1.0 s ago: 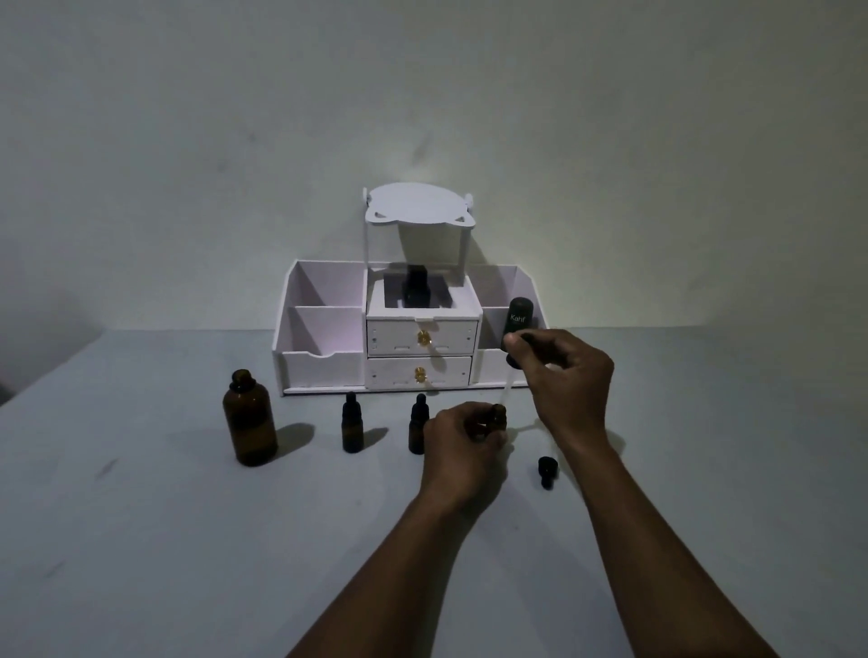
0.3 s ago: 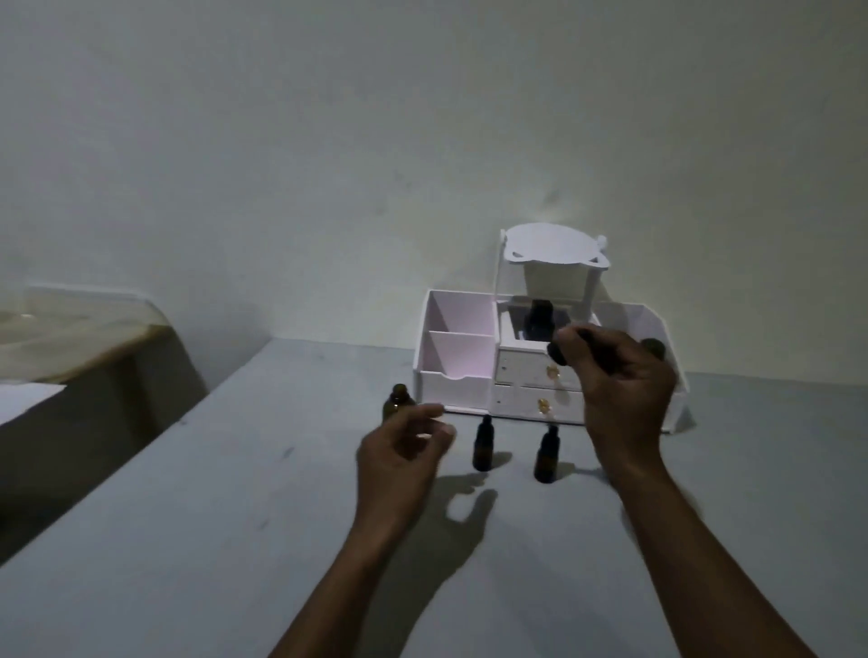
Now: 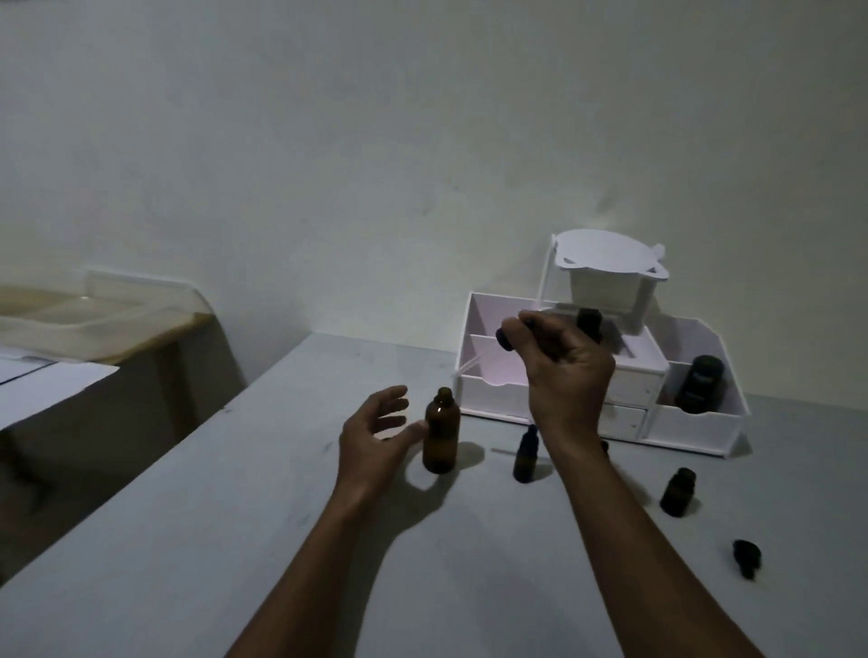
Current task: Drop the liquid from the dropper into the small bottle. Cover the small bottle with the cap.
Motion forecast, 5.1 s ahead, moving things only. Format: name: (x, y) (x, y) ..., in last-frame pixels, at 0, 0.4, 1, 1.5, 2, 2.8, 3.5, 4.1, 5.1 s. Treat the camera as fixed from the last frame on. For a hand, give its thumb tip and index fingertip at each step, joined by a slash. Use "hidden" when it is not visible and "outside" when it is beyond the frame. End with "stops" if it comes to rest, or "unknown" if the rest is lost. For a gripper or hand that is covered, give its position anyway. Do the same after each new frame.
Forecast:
large black-capped glass dropper: (505, 339) (484, 348) (457, 347) (446, 388) stops
small black bottle cap: (747, 558) (747, 558) (747, 558) (747, 558) (747, 558) (768, 464) (717, 461) (697, 468) (695, 467)
left hand: (426, 425)/(409, 388) (448, 444)/(434, 400) (451, 440)/(436, 401) (459, 443)/(426, 395) (669, 537)/(658, 491) (716, 505)/(675, 463) (697, 497)/(691, 468) (695, 497)/(703, 478) (695, 497)/(703, 479)
right hand: (510, 326)/(520, 313) (485, 332)/(499, 316) (455, 331)/(466, 307) (439, 375)/(454, 345) (721, 480)/(730, 460) (741, 468)/(764, 457) (699, 467)/(708, 437) (676, 468)/(690, 449) (679, 468)/(690, 457)

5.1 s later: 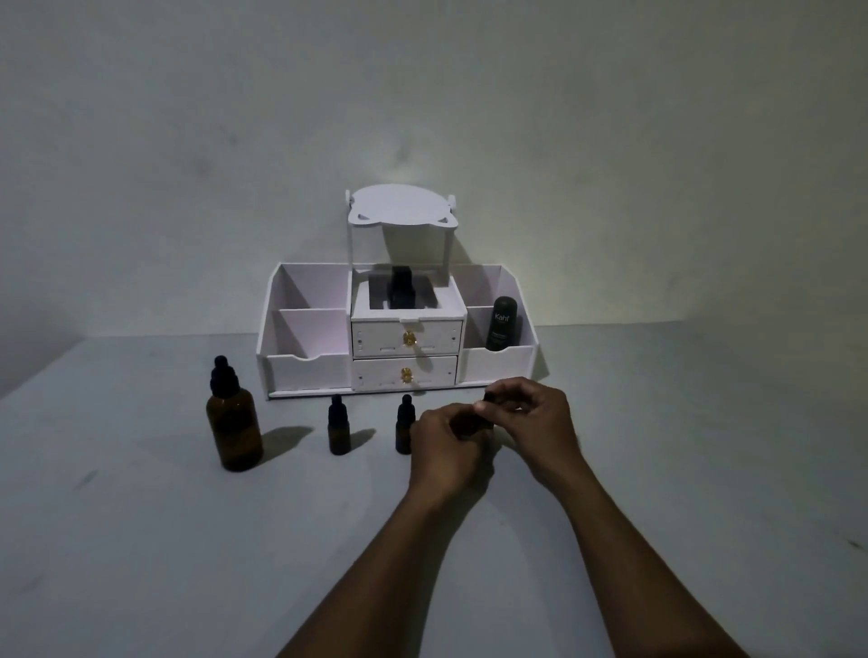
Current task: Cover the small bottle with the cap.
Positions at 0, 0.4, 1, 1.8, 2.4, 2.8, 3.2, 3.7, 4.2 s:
left hand: (490, 427)/(495, 409) (500, 433)/(469, 393) (230, 418)/(217, 396) (250, 448)/(236, 410) stops
right hand: (478, 404)/(487, 391) (487, 398)/(496, 377) (376, 373)/(375, 355) (200, 380)/(222, 345) (211, 371)/(212, 344) (210, 379)/(211, 352) (213, 383)/(214, 355) stops

